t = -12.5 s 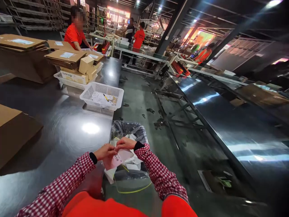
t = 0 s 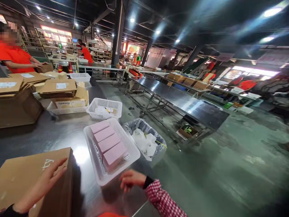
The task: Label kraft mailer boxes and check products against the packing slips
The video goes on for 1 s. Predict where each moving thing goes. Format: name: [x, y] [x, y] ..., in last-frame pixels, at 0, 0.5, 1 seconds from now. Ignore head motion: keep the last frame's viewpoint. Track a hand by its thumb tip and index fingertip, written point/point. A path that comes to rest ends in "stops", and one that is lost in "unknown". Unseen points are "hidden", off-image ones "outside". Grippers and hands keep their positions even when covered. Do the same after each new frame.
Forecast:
left hand: [65, 166]/[67, 160] [86, 168]/[88, 159] [94, 174]/[98, 164]
right hand: [122, 177]/[120, 179] [122, 140]/[119, 143] [125, 131]/[126, 133]

